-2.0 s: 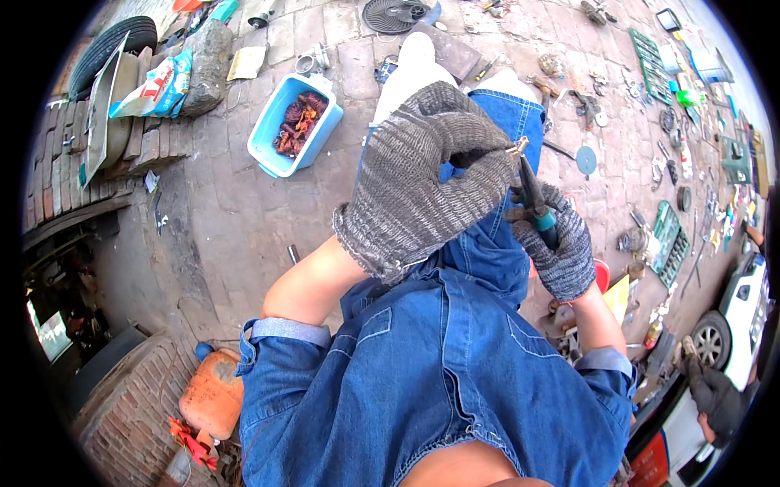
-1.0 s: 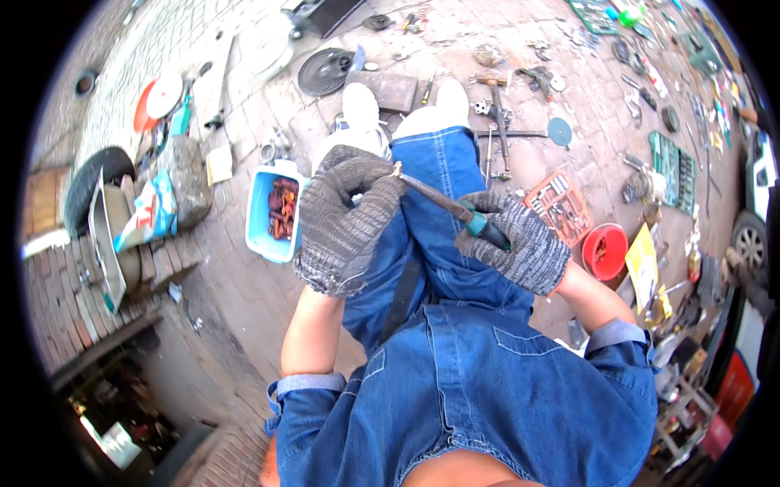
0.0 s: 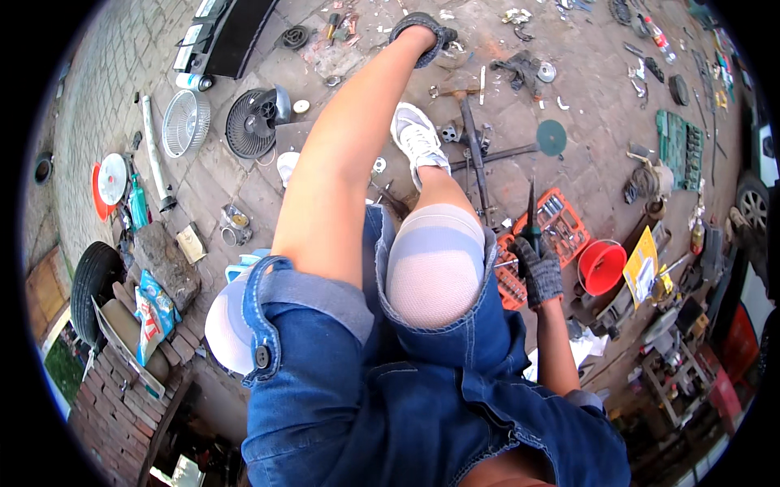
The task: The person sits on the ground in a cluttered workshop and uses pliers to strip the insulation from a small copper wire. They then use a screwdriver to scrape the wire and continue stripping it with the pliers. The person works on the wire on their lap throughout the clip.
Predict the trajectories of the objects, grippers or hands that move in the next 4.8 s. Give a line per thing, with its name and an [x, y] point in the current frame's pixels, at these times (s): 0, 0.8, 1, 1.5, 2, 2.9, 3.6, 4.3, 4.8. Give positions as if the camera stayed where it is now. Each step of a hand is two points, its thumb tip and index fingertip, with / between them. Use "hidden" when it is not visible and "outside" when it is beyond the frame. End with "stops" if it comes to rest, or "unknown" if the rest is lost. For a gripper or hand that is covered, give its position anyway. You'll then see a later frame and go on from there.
green-handled long-nose pliers: [531, 226] [501, 199] [501, 199] hidden hidden hidden hidden hidden hidden
left hand: [454, 43]/[433, 42] [335, 398]/[336, 395] [365, 421]/[368, 418] [387, 433]/[392, 427] [353, 415]/[354, 405] [300, 420]/[284, 397] [303, 392]/[295, 381] [230, 154]/[227, 146] [273, 60]/[268, 56]
right hand: [521, 242]/[518, 242] [519, 389]/[522, 381] [516, 386]/[519, 376] [523, 409]/[528, 398] [559, 385]/[549, 380] [472, 146]/[472, 129] [436, 445]/[425, 428] [374, 112]/[379, 100] [372, 112]/[375, 111]

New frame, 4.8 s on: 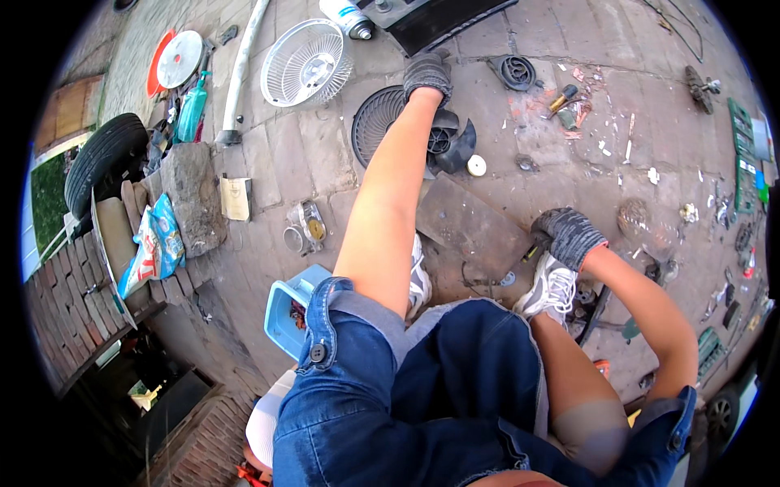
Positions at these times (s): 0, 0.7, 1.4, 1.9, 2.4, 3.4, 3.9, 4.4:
left hand: [450, 64]/[444, 53] [453, 63]/[446, 58] [415, 86]/[419, 91] [409, 101]/[413, 101] [412, 99]/[416, 98] outside outside outside
right hand: [539, 235]/[538, 231] [464, 44]/[474, 36] [460, 41]/[474, 40] [462, 38]/[472, 38] [473, 43]/[471, 49] unknown

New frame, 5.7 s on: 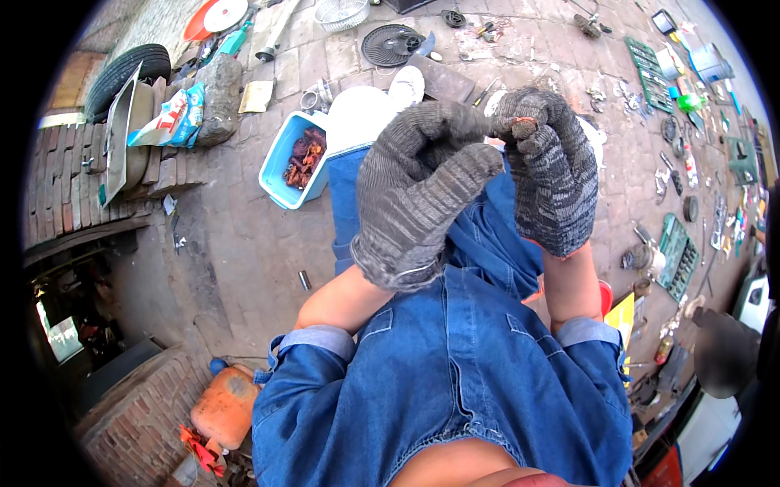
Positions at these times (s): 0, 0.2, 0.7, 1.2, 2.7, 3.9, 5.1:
small bunch of copper wire: [524, 119] [523, 127] [510, 141] [504, 133] [469, 154] [489, 162] [488, 169]
left hand: [484, 153]/[474, 128] [495, 151]/[479, 119] [488, 148]/[487, 127] [443, 111]/[455, 102] [463, 162]/[458, 140] [481, 175]/[479, 153] [475, 178]/[484, 156]
right hand: [531, 130]/[510, 106] [500, 156]/[501, 118] [485, 178]/[485, 137] [483, 168]/[475, 139] [487, 160]/[485, 138] [507, 171]/[512, 149] [501, 178]/[500, 148]

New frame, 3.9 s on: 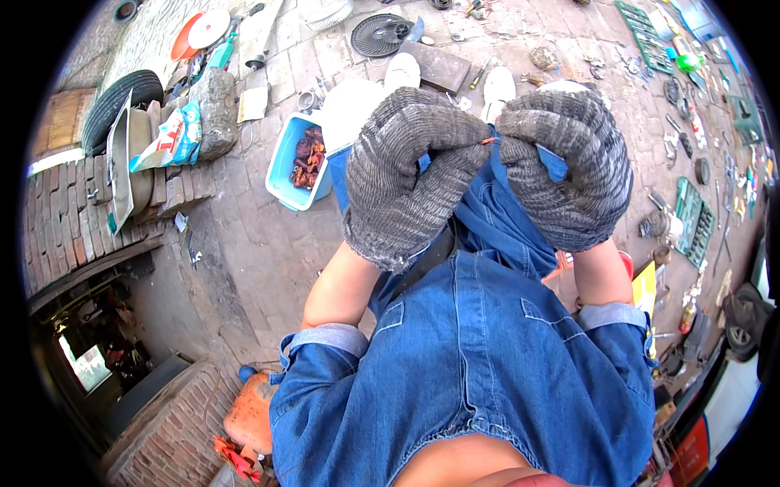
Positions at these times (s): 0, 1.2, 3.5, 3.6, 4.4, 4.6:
left hand: [482, 156]/[477, 133] [477, 159]/[483, 135] [384, 40]/[383, 42] [371, 43]/[369, 47] [414, 62]/[405, 64] [419, 62]/[410, 64]
right hand: [509, 149]/[511, 125] [503, 156]/[498, 125] [428, 56]/[420, 46] [417, 70]/[401, 51] [436, 100]/[431, 95] [434, 91]/[431, 89]

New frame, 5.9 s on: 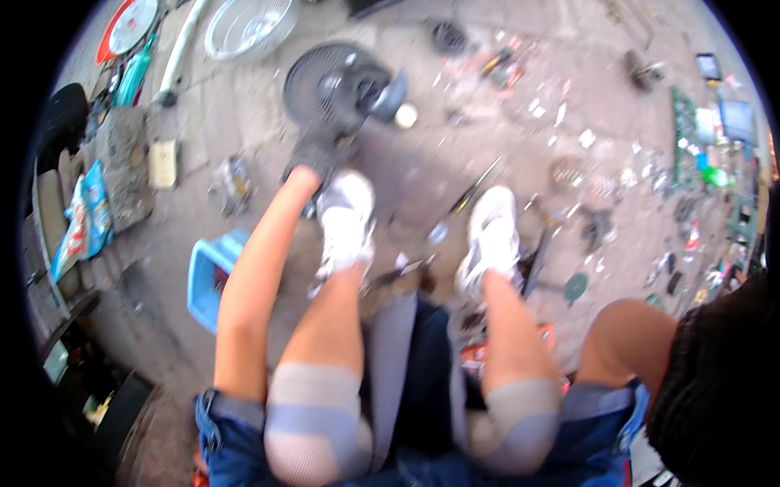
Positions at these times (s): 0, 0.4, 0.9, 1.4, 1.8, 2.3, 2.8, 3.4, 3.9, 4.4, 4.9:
small bunch of copper wire: hidden hidden hidden hidden hidden hidden [460, 160] [451, 176] [439, 175] [426, 170] [384, 157]
left hand: [354, 145]/[349, 129] [370, 145]/[358, 130] [355, 146]/[346, 139] [319, 149]/[311, 143] [320, 145]/[313, 139] [324, 136]/[315, 129] [427, 166]/[430, 138] [449, 206]/[434, 170] [432, 200]/[423, 174] [413, 179]/[417, 181] [365, 171]/[370, 163]
right hand: [416, 242]/[418, 204] [682, 299]/[697, 210] [594, 56]/[593, 44] [516, 79]/[518, 71] [529, 99]/[539, 95] [535, 116]/[523, 115] [457, 169]/[447, 145] [459, 190]/[451, 155] [455, 187]/[454, 147] [445, 188]/[435, 159] [434, 168]/[423, 157]

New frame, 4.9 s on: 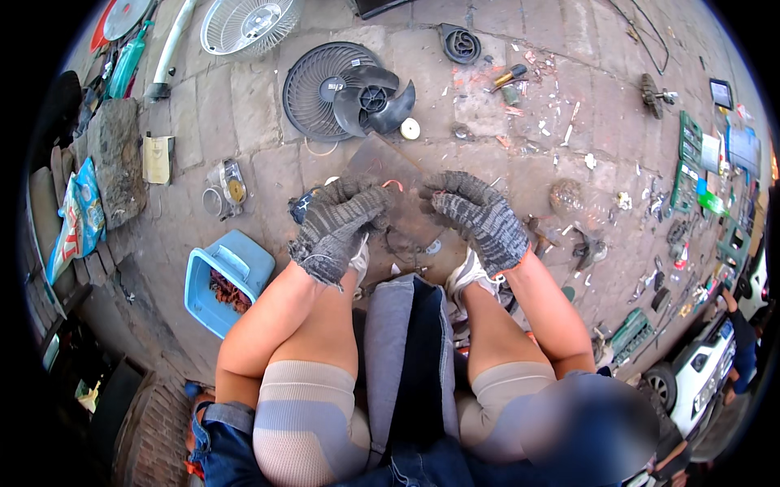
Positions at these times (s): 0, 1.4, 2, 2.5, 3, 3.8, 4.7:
small bunch of copper wire: [392, 185] [397, 184] [388, 175] [385, 177] [374, 174] stops
left hand: [373, 199]/[377, 189] [394, 186]/[399, 181] [380, 185]/[385, 178] [375, 185]/[380, 180] [364, 181]/[368, 178] [358, 184]/[364, 176] [360, 187]/[362, 181]
right hand: [442, 200]/[431, 183] [448, 188]/[436, 182] [436, 186]/[435, 176] [425, 132]/[431, 125] [432, 135]/[436, 126] [430, 173]/[433, 160] [429, 198]/[428, 182]

